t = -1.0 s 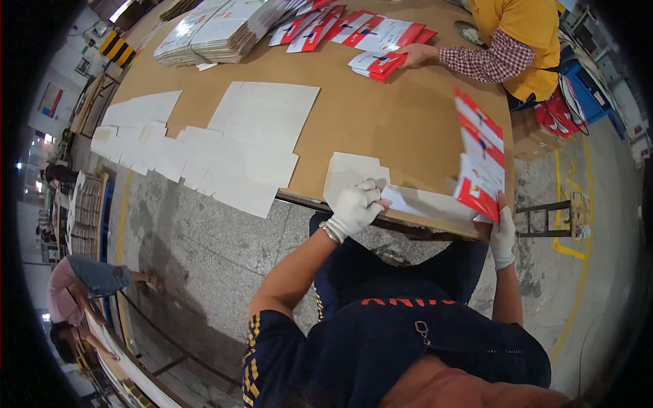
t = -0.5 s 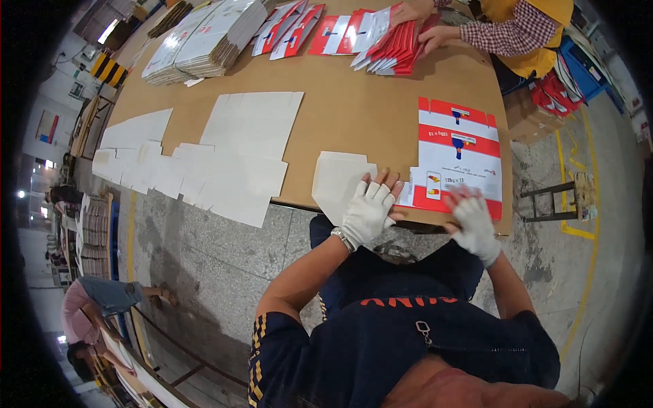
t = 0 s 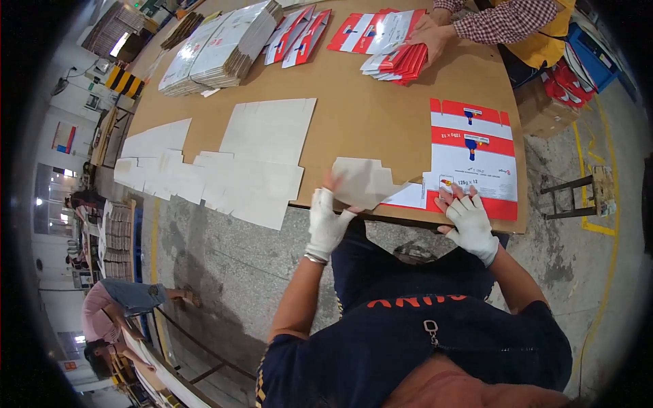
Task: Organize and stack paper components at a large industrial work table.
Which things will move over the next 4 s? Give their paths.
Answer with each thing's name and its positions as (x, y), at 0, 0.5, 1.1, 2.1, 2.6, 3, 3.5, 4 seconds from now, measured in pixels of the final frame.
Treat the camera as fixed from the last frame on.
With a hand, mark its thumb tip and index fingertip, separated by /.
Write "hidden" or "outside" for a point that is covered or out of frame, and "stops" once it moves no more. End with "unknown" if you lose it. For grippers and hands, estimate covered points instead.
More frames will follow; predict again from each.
red and white printed carton blank: (469, 163) (469, 164) (466, 166) (468, 169) (473, 167) (403, 90) (323, 42) (323, 40)
red and white printed carton blank: (260, 156) (260, 156) (260, 156) (260, 156) (260, 156) (260, 156) (251, 155) (377, 155)
left hand: (358, 211)/(331, 174) (389, 192)/(387, 164) (408, 208)/(412, 176) (419, 207)/(422, 170) (429, 178)/(418, 156) (339, 209)/(308, 177) (279, 229)/(268, 207) (324, 223)/(310, 191)

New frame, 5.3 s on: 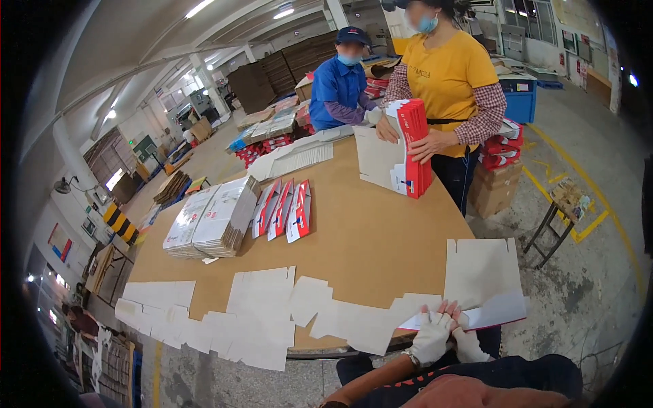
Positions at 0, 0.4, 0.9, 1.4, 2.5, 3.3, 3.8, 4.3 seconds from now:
red and white printed carton blank: (477, 288) (409, 272) (418, 276) (422, 274) (430, 280) stops
left hand: (450, 338)/(455, 306) (441, 341)/(438, 312) (362, 352)/(367, 347) (375, 326)/(370, 318) (367, 358)/(359, 333) (355, 322)/(348, 323) (400, 332)/(390, 305) (400, 333)/(396, 307)
right hand: (452, 324)/(450, 316) (452, 306)/(444, 287) (465, 297)/(455, 282) (440, 315)/(426, 294) (416, 343)/(405, 313) (419, 342)/(404, 312) (434, 315)/(414, 307) (431, 323)/(415, 319)

